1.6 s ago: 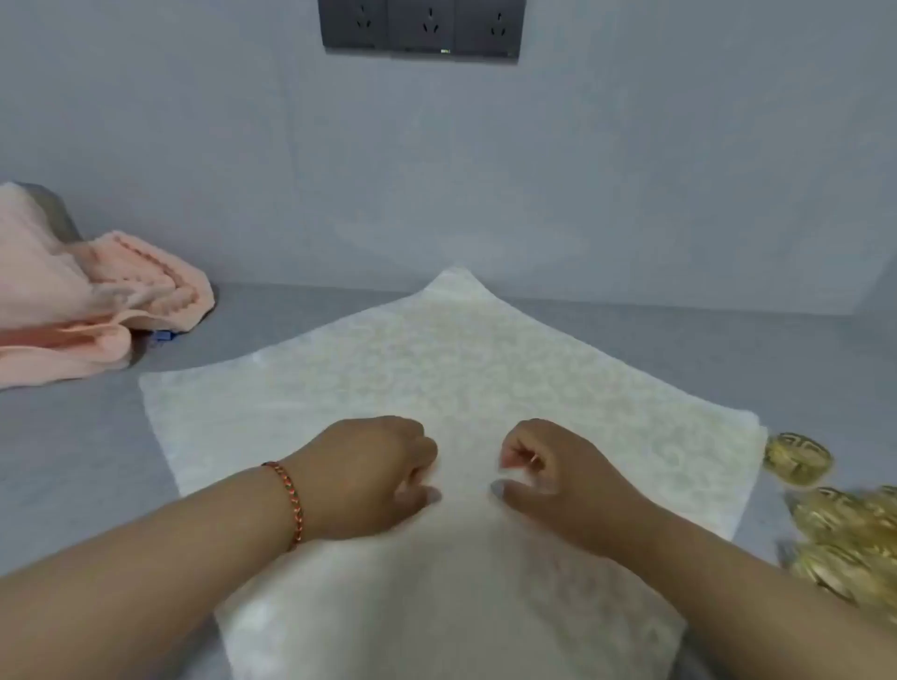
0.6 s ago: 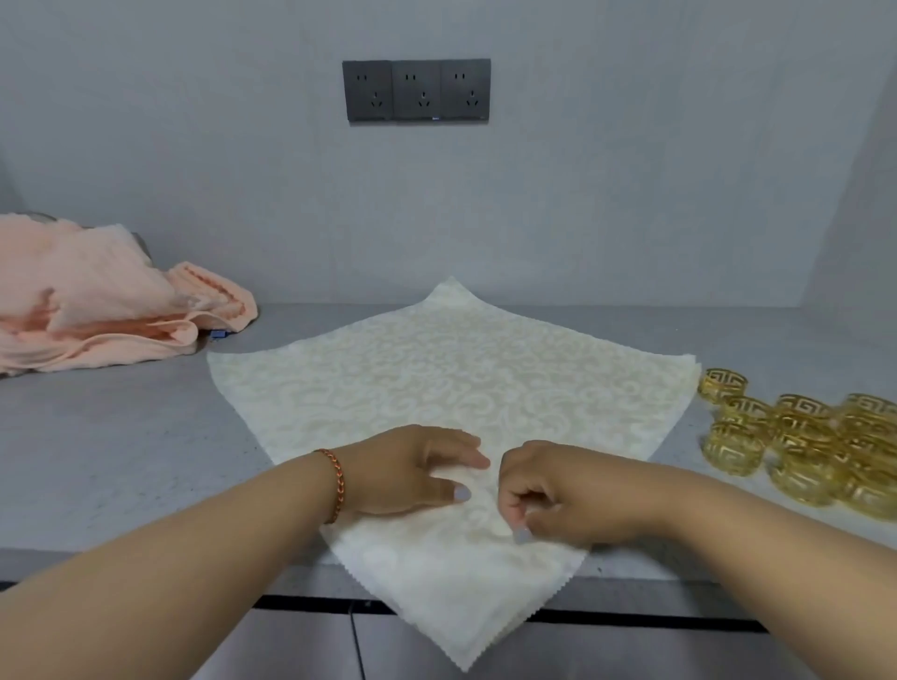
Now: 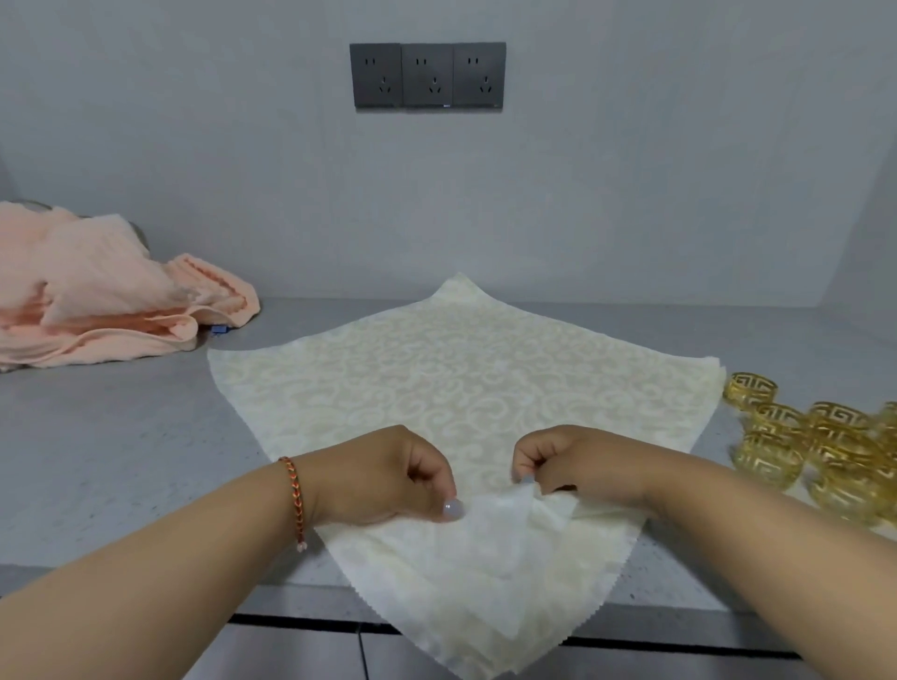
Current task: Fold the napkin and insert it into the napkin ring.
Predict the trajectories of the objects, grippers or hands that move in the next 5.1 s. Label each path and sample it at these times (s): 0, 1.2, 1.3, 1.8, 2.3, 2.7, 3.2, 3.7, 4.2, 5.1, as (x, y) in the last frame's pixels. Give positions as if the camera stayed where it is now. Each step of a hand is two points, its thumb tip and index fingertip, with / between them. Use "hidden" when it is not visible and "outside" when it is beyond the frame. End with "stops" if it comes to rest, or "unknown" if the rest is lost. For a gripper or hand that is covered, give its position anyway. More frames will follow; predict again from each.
cream patterned napkin: (474, 428) (451, 476) (446, 469) (458, 441) (460, 442) (462, 439) (460, 429) (458, 440) (457, 442) (463, 446)
left hand: (472, 514)/(442, 522) (398, 408)/(362, 426) (394, 373)/(351, 373) (398, 333)/(391, 338) (405, 328)/(394, 330) (423, 325)/(404, 324) (413, 320)/(415, 314) (433, 329)/(419, 317) (426, 330)/(422, 325) (426, 338)/(424, 331)
right hand: (538, 485)/(529, 492) (474, 371)/(545, 377) (465, 342)/(521, 338) (471, 330)/(485, 330) (467, 318)/(481, 322) (455, 321)/(474, 321) (471, 317)/(459, 308) (456, 324)/(455, 325) (453, 331)/(463, 325) (459, 337)/(462, 330)

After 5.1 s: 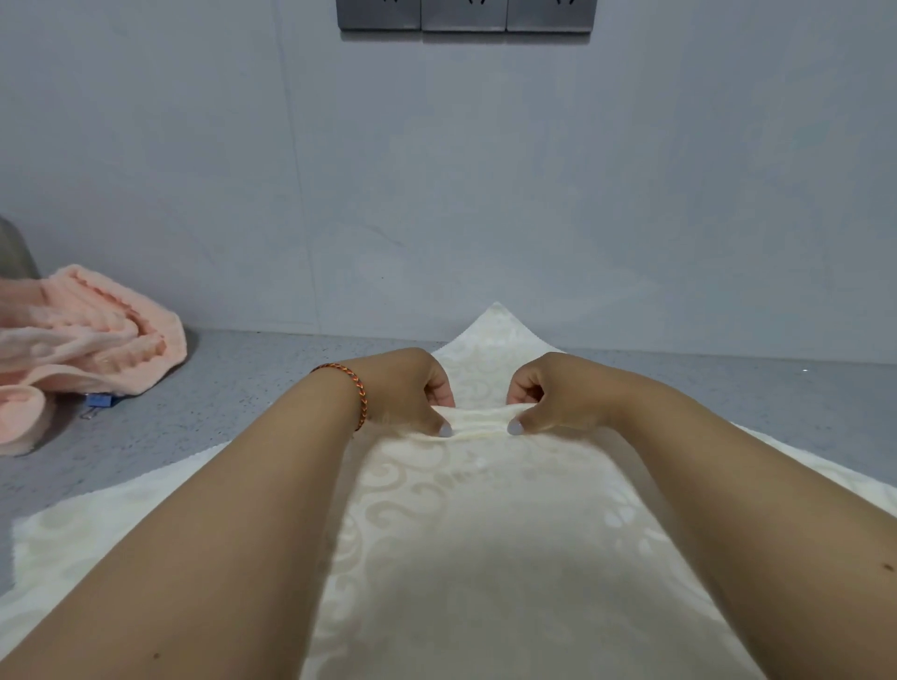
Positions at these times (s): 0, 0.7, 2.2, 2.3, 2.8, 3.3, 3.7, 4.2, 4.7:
cream patterned napkin: (491, 547) (491, 550) (494, 565) (496, 567) (500, 597) (501, 583) (503, 615) (508, 594) (511, 662)
left hand: (452, 430)/(450, 418) (455, 446)/(443, 443) (435, 481)/(435, 455) (436, 484)/(433, 461) (412, 505)/(402, 516) (422, 517)/(423, 495) (398, 536)/(416, 560) (425, 560)/(414, 532) (385, 595)/(414, 604)
right hand: (509, 429)/(516, 417) (516, 446)/(528, 439) (531, 479)/(524, 447) (533, 477)/(534, 455) (582, 494)/(581, 514) (562, 513)/(564, 492) (612, 529)/(622, 548) (571, 555)/(578, 527) (650, 593)/(663, 642)

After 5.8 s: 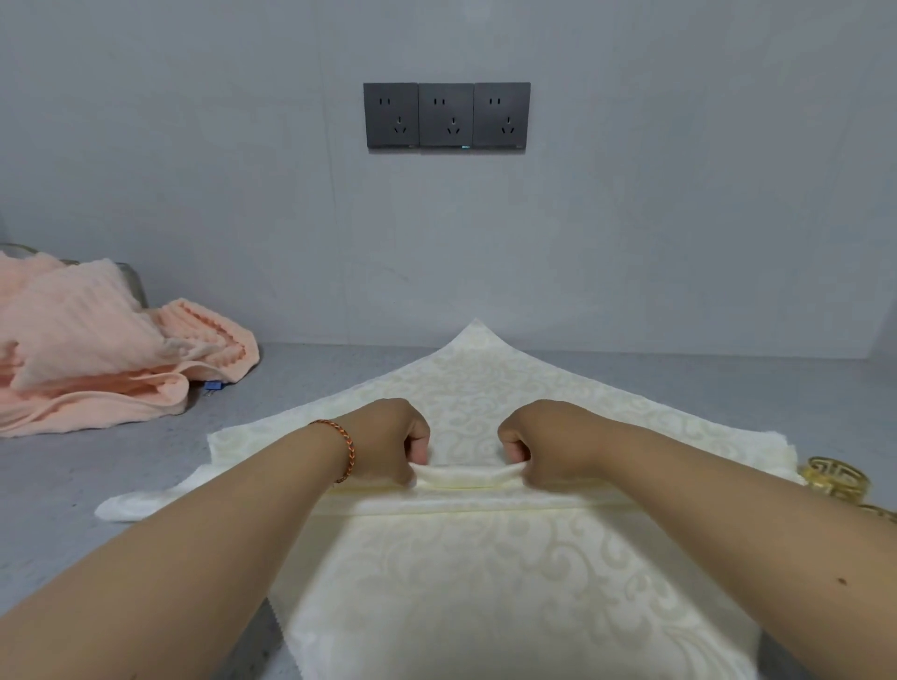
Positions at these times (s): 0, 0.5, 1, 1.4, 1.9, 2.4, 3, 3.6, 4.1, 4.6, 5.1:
cream patterned napkin: (471, 487) (477, 499) (467, 501) (438, 503) (403, 505) (385, 506) (401, 510) (481, 492) (505, 509) (530, 523) (563, 525)
left hand: (410, 476)/(412, 468) (403, 482)/(453, 471) (425, 535)/(465, 485) (390, 471)/(401, 489) (365, 505)/(359, 488) (346, 511)/(350, 490) (321, 521)/(344, 514) (432, 457)/(423, 461) (445, 489)/(448, 496) (469, 485)/(457, 500) (475, 579)/(476, 546)
right hand: (541, 464)/(529, 464) (559, 485)/(518, 487) (482, 565)/(464, 478) (458, 537)/(440, 490) (381, 502)/(404, 529) (373, 493)/(376, 523) (376, 476)/(400, 510) (416, 469)/(425, 505) (484, 485)/(514, 495) (489, 490)/(515, 505) (498, 468)/(522, 486)

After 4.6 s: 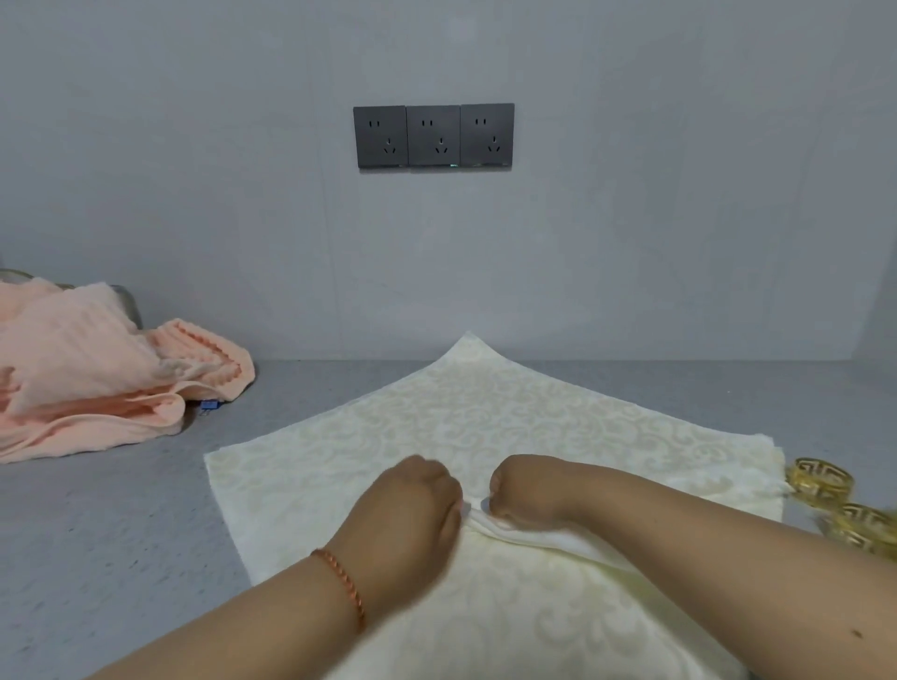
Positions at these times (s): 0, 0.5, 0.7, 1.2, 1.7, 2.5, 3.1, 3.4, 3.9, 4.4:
cream patterned napkin: (526, 533) (557, 533) (561, 529) (554, 528) (566, 531) (486, 518) (493, 527) (493, 518) (569, 523) (636, 518)
left hand: (464, 496)/(453, 512) (472, 589)/(473, 557) (474, 562)/(487, 509) (470, 593)/(474, 569) (461, 545)/(495, 503) (491, 483)/(440, 497) (488, 522)/(480, 503) (487, 512)/(492, 482) (555, 501)/(588, 505) (624, 508)/(642, 505)
right hand: (485, 501)/(510, 515) (493, 478)/(517, 495) (538, 499)/(560, 492) (574, 497)/(564, 469) (607, 475)/(564, 497) (495, 490)/(520, 495) (505, 502)/(514, 496) (519, 495)/(521, 471) (595, 512)/(599, 469) (785, 446)/(805, 440)

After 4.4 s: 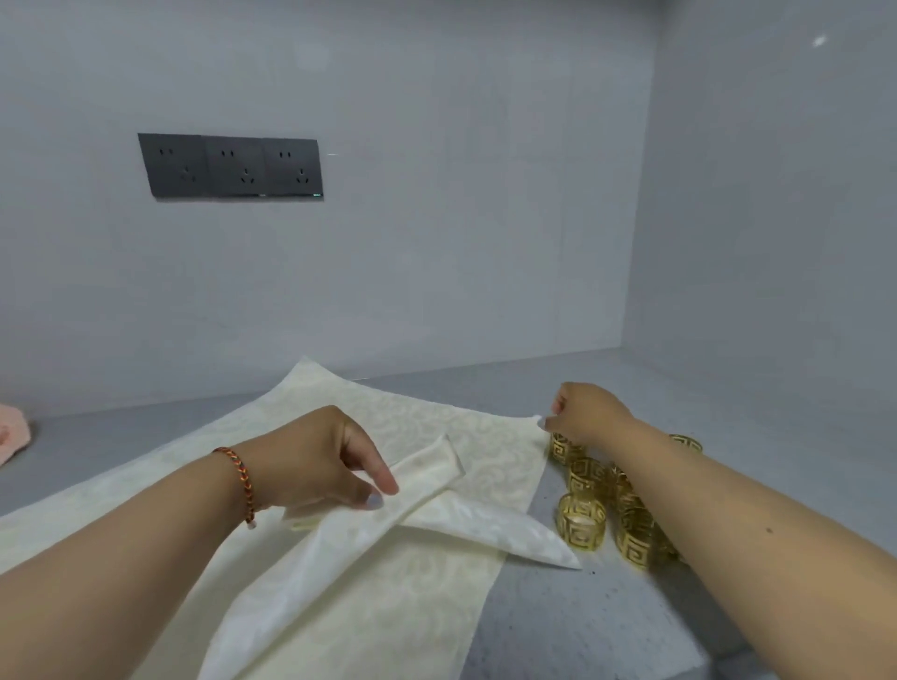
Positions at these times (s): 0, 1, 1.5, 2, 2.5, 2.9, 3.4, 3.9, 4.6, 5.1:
cream patterned napkin: (392, 505) (250, 448) (228, 470) (235, 503) (235, 506) (244, 507) (270, 525) (278, 563) (300, 553) (308, 516)
gold napkin ring: (565, 447) (501, 424) (459, 458) (430, 474) (432, 469) (407, 485) (371, 484) (360, 514) (356, 516) (350, 487)
left hand: (385, 499)/(396, 492) (232, 457)/(236, 448) (194, 483)/(197, 474) (211, 509)/(220, 495) (212, 520)/(217, 504) (223, 517)/(227, 502) (254, 540)/(311, 452) (246, 580)/(340, 516) (279, 553)/(323, 514) (281, 534)/(294, 481)
right hand: (542, 422)/(557, 414) (498, 464)/(496, 412) (462, 508)/(464, 446) (431, 512)/(426, 450) (434, 508)/(428, 444) (408, 522)/(399, 459) (364, 523)/(390, 469) (365, 547)/(362, 484) (360, 551)/(346, 480) (362, 453)/(382, 495)

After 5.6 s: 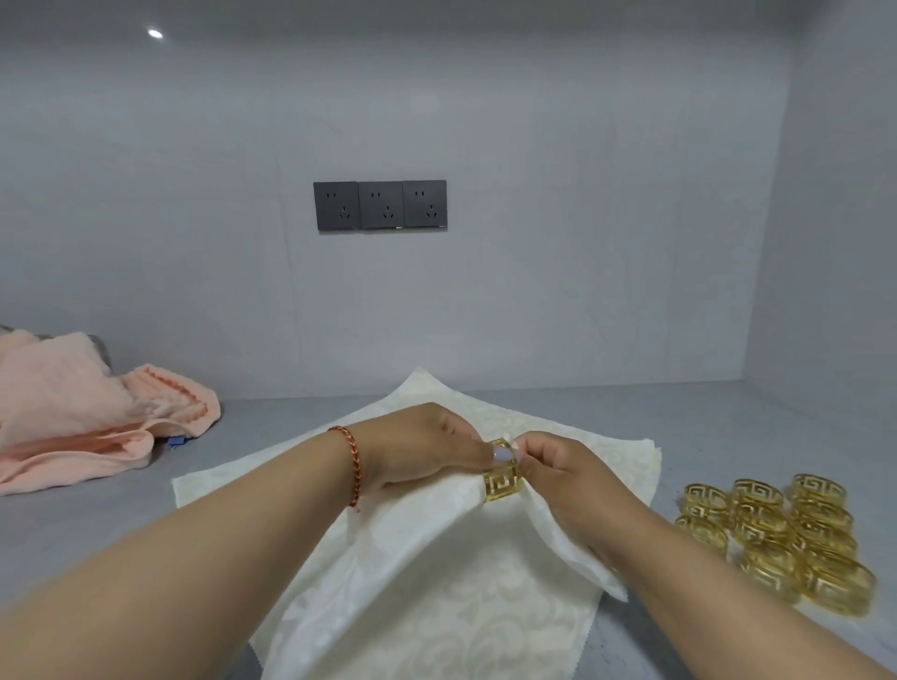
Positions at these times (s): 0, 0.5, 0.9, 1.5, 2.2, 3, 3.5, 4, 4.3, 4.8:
cream patterned napkin: (460, 495) (453, 484) (461, 475) (533, 402) (666, 380) (647, 371) (654, 374) stops
gold napkin ring: (500, 471) (476, 469) (486, 457) (555, 391) (680, 368) (655, 361) (653, 366) (650, 374) stops
left hand: (520, 462)/(481, 482) (492, 471)/(477, 468) (473, 466)/(463, 457) (499, 443)/(484, 381) (639, 395)/(634, 382) (634, 372)/(621, 364) (588, 382)/(575, 368) (440, 518)/(440, 482) (448, 611)/(451, 535) (448, 583)/(456, 542)
right hand: (502, 443)/(510, 477) (536, 428)/(543, 459) (532, 418)/(547, 448) (591, 378)/(601, 389) (722, 379)/(704, 370) (694, 369)/(679, 357) (648, 359)/(635, 350) (489, 508)/(481, 480) (493, 543)/(489, 510) (476, 640)/(470, 655)

